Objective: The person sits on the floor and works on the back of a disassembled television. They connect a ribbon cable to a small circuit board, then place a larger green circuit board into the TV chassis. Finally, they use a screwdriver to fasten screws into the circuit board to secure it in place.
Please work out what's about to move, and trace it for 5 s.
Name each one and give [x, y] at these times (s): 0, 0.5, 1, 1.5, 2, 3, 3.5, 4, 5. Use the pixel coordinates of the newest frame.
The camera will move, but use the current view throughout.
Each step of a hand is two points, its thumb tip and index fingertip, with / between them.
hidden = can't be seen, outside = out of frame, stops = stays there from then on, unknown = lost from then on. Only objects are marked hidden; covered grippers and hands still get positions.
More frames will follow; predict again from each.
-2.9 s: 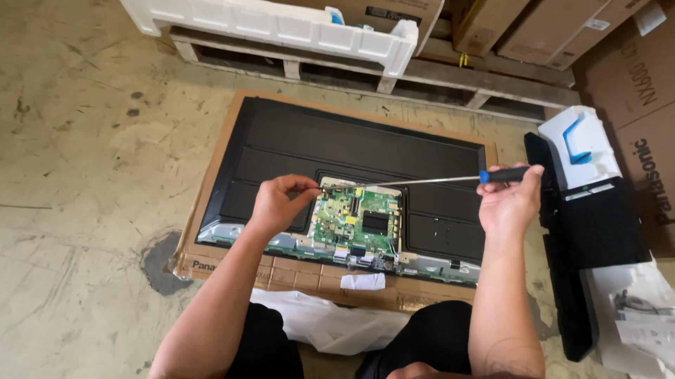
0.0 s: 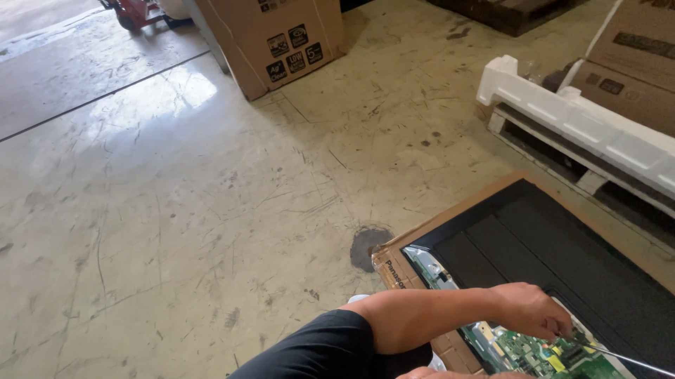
long screwdriver with blue and black handle: hidden hidden hidden outside [647, 304] [607, 297] [594, 293] [590, 294] [607, 319]
left hand: [552, 338]/[564, 337] [559, 347]/[573, 343] [560, 348]/[573, 344] [539, 337]/[569, 308] [492, 329]/[501, 325] [496, 353]/[505, 332] [497, 350]/[505, 335] [487, 337]/[500, 335] [562, 340]/[554, 333]

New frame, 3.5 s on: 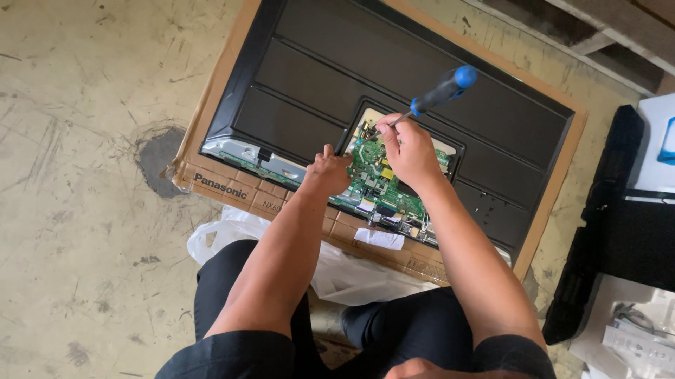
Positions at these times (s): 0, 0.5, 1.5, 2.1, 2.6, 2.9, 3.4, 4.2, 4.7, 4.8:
long screwdriver with blue and black handle: [417, 107] [412, 106] [426, 120] [423, 120] [414, 122] [407, 118] [416, 140] [422, 138] [415, 138] [414, 143]
left hand: [349, 179]/[351, 160] [338, 173]/[347, 163] [396, 156]/[389, 150] [395, 155]/[392, 147] [380, 150]/[381, 144] [377, 149]/[381, 145] [375, 156]/[383, 150] [323, 180]/[342, 169] [381, 156]/[374, 137] [392, 156]/[383, 143]
right hand: [382, 127]/[379, 125] [376, 127]/[383, 125] [400, 130]/[408, 151] [397, 136]/[400, 142] [390, 140]/[394, 142] [386, 139]/[384, 133] [411, 147]/[437, 87] [424, 111]/[446, 81] [409, 111]/[437, 79] [406, 113]/[435, 86]

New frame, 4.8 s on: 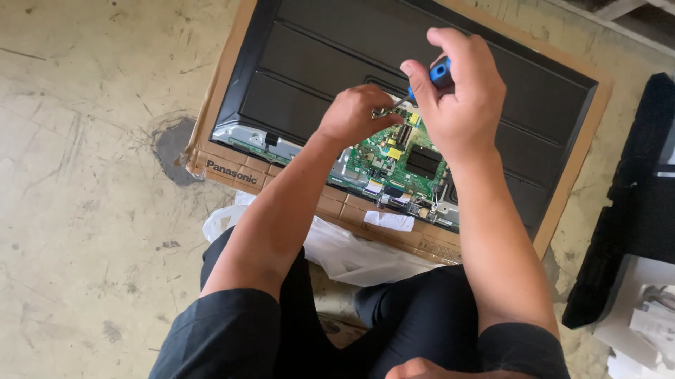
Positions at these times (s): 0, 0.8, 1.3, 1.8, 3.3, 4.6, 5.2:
long screwdriver with blue and black handle: [413, 94] [400, 82] [404, 89] [402, 87] [407, 87] [535, 181] [489, 191]
left hand: [397, 119]/[389, 106] [379, 110]/[384, 110] [383, 115]/[384, 115] [340, 148]/[348, 136] [344, 152]/[352, 142] [356, 148]/[347, 135] [355, 144]/[346, 138]
right hand: [406, 64]/[432, 31] [429, 70]/[426, 28] [416, 78]/[408, 42] [415, 78]/[410, 34] [410, 71]/[424, 38] [526, 182]/[541, 176] [485, 194]/[491, 196]

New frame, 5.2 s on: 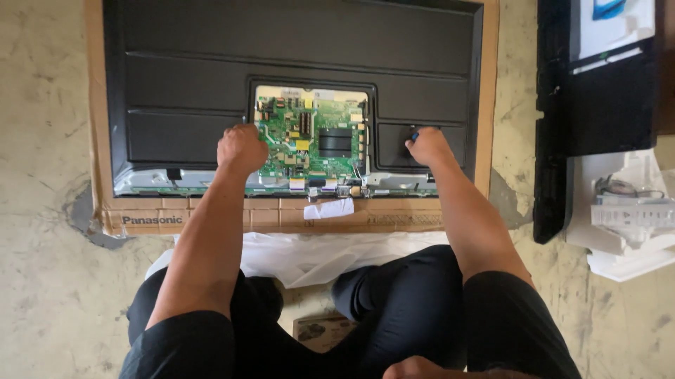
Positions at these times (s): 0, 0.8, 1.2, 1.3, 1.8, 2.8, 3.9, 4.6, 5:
long screwdriver with blue and black handle: [413, 137] [394, 120] [374, 140] [368, 137] [504, 145] [532, 117] [598, 74] [333, 36] [465, 35]
small metal screw: hidden hidden hidden hidden hidden [309, 108] [280, 98] [260, 105] [253, 108]
left hand: [262, 144]/[254, 141] [341, 113]/[350, 91] [329, 157]/[341, 142] [324, 154]/[336, 146] [285, 120]/[295, 115] [293, 106]/[297, 104] [274, 110]/[275, 98] [245, 125]/[249, 120] [248, 119]/[252, 111]
right hand: [410, 142]/[419, 140] [366, 119]/[365, 112] [341, 135]/[343, 137] [334, 132]/[336, 134] [600, 72]/[593, 83] [646, 106]/[623, 107] [526, 71]/[514, 57] [277, 84]/[272, 87] [381, 62]/[362, 62]

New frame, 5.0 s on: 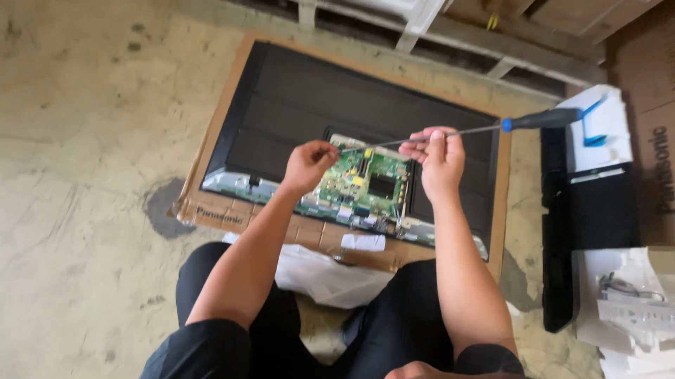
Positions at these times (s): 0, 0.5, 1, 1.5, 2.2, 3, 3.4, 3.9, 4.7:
long screwdriver with blue and black handle: [501, 126] [511, 129] [509, 131] [510, 128] [503, 115] [492, 116] [479, 115] [363, 137] [347, 142]
small metal screw: [339, 152] [341, 148] [342, 146] [345, 149] [343, 160] [342, 164] [338, 167] hidden hidden
left hand: [333, 158]/[337, 154] [337, 151]/[341, 148] [337, 147]/[340, 146] [338, 153]/[342, 149] [338, 167]/[343, 157] [336, 168]/[344, 159] [329, 166]/[338, 157] [322, 174]/[325, 166] [314, 184]/[317, 174]
right hand: [443, 134]/[430, 132] [452, 132]/[438, 131] [452, 133]/[439, 132] [450, 132]/[438, 131] [438, 131]/[428, 131] [427, 132]/[417, 135] [417, 134]/[408, 138] [336, 158]/[335, 160] [329, 161]/[330, 162]

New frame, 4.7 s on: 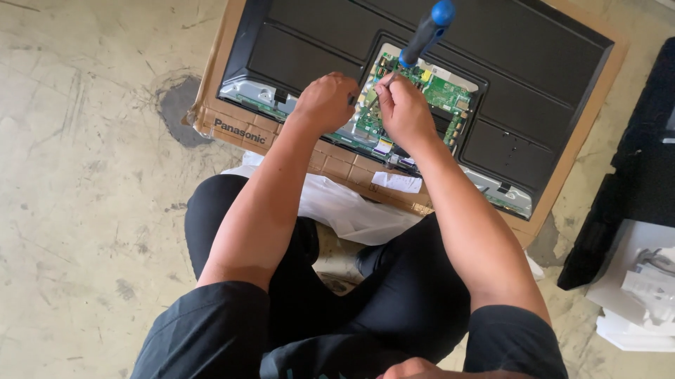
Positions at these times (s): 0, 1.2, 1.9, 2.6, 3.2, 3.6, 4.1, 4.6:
long screwdriver with blue and black handle: [406, 61] [403, 67] [401, 76] [400, 85] [401, 84] [394, 79] [402, 88] [400, 90]
left hand: [350, 108]/[355, 96] [363, 113]/[365, 104] [367, 108]/[365, 108] [369, 110]/[363, 112] [372, 107]/[370, 108] stops
right hand: [376, 86]/[376, 86] [370, 90]/[375, 91] [380, 96]/[377, 91] [380, 102]/[381, 93] [389, 96]/[385, 87] [382, 98]/[381, 80] [385, 95]/[381, 89] [387, 99]/[395, 69]

